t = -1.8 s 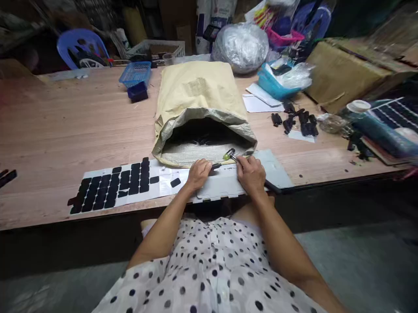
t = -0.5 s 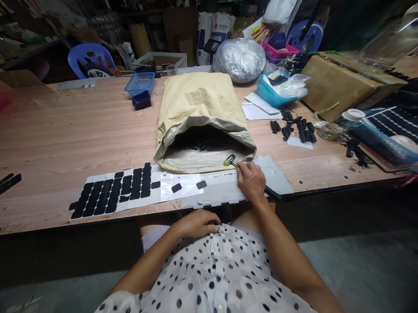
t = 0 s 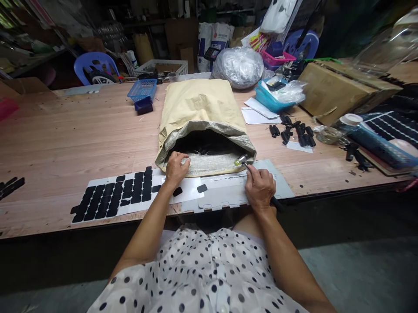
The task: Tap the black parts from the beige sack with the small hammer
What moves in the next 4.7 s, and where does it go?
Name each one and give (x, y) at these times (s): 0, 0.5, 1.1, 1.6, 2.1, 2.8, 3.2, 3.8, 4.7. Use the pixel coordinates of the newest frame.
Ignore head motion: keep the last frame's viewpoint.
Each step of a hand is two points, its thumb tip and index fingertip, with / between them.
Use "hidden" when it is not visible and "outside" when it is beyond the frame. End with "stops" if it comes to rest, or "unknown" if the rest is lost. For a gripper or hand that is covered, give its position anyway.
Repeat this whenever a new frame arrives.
small hammer with yellow tip: (253, 176) (284, 166) (283, 169) stops
beige woven sack: (204, 124) (202, 121) (201, 117) (199, 126) (202, 124) (202, 128) (198, 125) (206, 133) (205, 123)
left hand: (189, 159)/(190, 158) (179, 109)/(180, 110) (171, 97)/(179, 93) (219, 169)/(215, 155) stops
right hand: (249, 173)/(246, 166) (280, 166)/(279, 161) (217, 110)/(223, 91) (213, 144)/(208, 142) (225, 115)/(222, 112) (224, 138)/(219, 132) (206, 168)/(201, 160) (223, 152)/(220, 138) (231, 134)/(229, 129)

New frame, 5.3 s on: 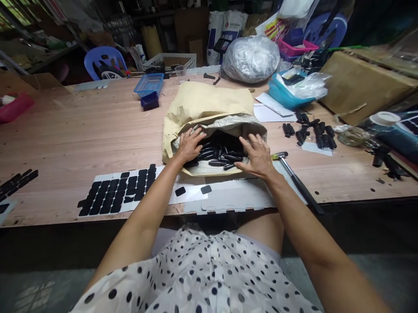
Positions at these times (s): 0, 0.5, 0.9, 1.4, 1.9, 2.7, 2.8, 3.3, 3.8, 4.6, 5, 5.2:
small hammer with yellow tip: (294, 177) (294, 177) (294, 177) (294, 176) (297, 189) (241, 209) (240, 209) (252, 194) (255, 189) stops
oblong black plastic part: hidden hidden (232, 167) (232, 169) (221, 192) (218, 191) (218, 191) (222, 191) (236, 221) hidden hidden hidden
oblong black plastic part: hidden hidden (190, 164) (190, 164) (190, 164) (190, 164) (190, 164) (190, 164) (190, 164) (191, 165) (203, 170) (227, 188)
left hand: (199, 146)/(206, 134) (213, 167)/(216, 166) (219, 186)/(222, 185) (231, 174)/(230, 170) (218, 194)/(219, 190) (221, 194)/(221, 192) (221, 194)/(221, 191) (220, 195)/(222, 192) (229, 219)/(233, 216) (193, 169)/(196, 166) (200, 172)/(201, 171) (222, 189)/(225, 187)
right hand: (235, 160)/(239, 138) (273, 169)/(274, 157) (239, 179)/(232, 175) (277, 172)/(274, 167) (290, 192)/(285, 184) (241, 211)/(231, 195) (239, 211)/(230, 195) (249, 194)/(245, 182) (251, 187)/(247, 178) stops

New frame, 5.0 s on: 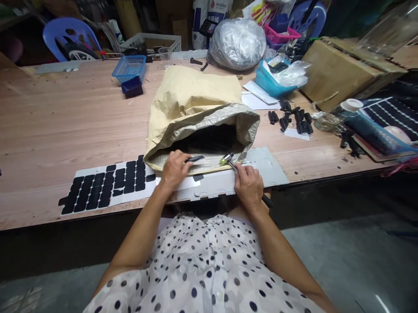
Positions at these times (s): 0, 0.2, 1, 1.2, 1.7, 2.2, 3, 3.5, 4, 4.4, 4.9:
small hammer with yellow tip: (241, 175) (242, 175) (236, 191) (235, 189) (245, 177) (247, 176) (245, 175) (244, 175) (245, 175) (247, 183) (237, 190)
oblong black plastic part: (194, 159) (218, 175) (214, 175) (214, 175) (218, 176) (224, 182) hidden hidden hidden hidden hidden
left hand: (191, 162)/(192, 161) (213, 177)/(215, 175) (217, 178)/(217, 176) (216, 178)/(217, 175) (214, 179)/(217, 175) (220, 186)/(222, 183) (220, 202)/(223, 201) (200, 148)/(200, 145) (212, 180)/(212, 174) (215, 179)/(216, 175) (216, 179)/(217, 176)
right hand: (237, 172)/(235, 164) (239, 172)/(235, 164) (234, 191)/(226, 178) (232, 190)/(224, 176) (241, 175)/(236, 166) (243, 172)/(239, 164) (241, 172)/(238, 164) (240, 172)/(237, 164) (241, 172)/(239, 163) (244, 181)/(240, 169) (235, 189)/(227, 176)

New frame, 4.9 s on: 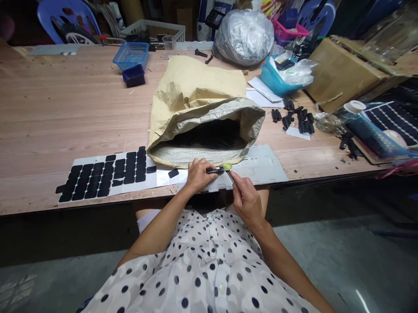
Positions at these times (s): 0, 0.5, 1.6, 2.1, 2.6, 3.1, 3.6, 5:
small hammer with yellow tip: (237, 185) (233, 186) (246, 172) (245, 172) (244, 171) (247, 172) (239, 182) (241, 177)
oblong black plastic part: (214, 170) (213, 170) (205, 205) hidden hidden hidden hidden hidden
oblong black plastic part: hidden hidden hidden hidden (206, 156) (213, 170) stops
left hand: (216, 174)/(216, 172) (216, 175)/(217, 172) (209, 209)/(211, 207) (206, 158)/(208, 155) (206, 158)/(205, 157) (214, 173)/(215, 169) stops
right hand: (235, 185)/(227, 172) (230, 182)/(222, 171) (241, 169)/(238, 159) (241, 169)/(237, 159) (239, 168)/(236, 159) (243, 169)/(239, 158) (235, 180)/(228, 168) (238, 174)/(231, 162)

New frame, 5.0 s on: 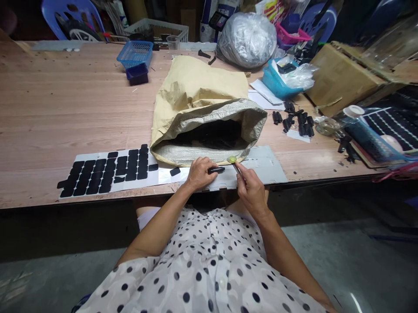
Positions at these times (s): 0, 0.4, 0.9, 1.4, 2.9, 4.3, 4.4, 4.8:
small hammer with yellow tip: (242, 177) (245, 175) stops
oblong black plastic part: (216, 170) (216, 168) (215, 206) hidden hidden hidden hidden hidden
left hand: (215, 173)/(219, 169) (216, 172)/(218, 168) (214, 207)/(218, 205) (219, 202)/(225, 201) (216, 172)/(217, 169) stops
right hand: (239, 174)/(233, 162) (241, 172)/(235, 160) (242, 171)/(236, 162) (240, 171)/(235, 161) (245, 171)/(241, 160) (244, 167)/(239, 159) stops

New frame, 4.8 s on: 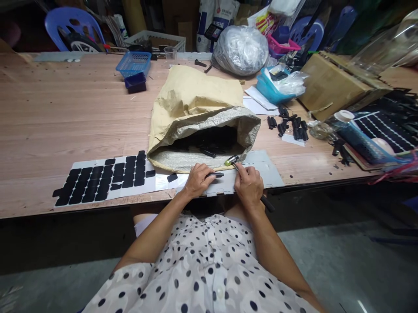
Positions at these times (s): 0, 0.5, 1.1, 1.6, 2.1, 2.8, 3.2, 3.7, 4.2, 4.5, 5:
small hammer with yellow tip: (244, 177) (244, 177) (243, 176) (243, 177) (245, 177) (233, 188) (231, 185) (244, 175) stops
oblong black plastic part: (208, 153) (208, 153) (207, 153) (213, 170) (213, 174) (212, 174) (212, 173) (216, 174) (215, 200) hidden hidden
left hand: (213, 176)/(214, 176) (202, 208)/(205, 207) (204, 154)/(207, 150) (212, 172)/(212, 169) (213, 177)/(214, 174) (214, 177)/(215, 174) (213, 177)/(213, 174) (212, 171)/(212, 177) (211, 193)/(208, 198) (207, 207)/(205, 207) (182, 149)/(185, 148)
right hand: (239, 173)/(234, 164) (238, 173)/(234, 164) (238, 173)/(234, 164) (238, 172)/(234, 164) (240, 173)/(235, 163) (228, 184)/(220, 174) (227, 181)/(219, 171) (240, 170)/(236, 162) stops

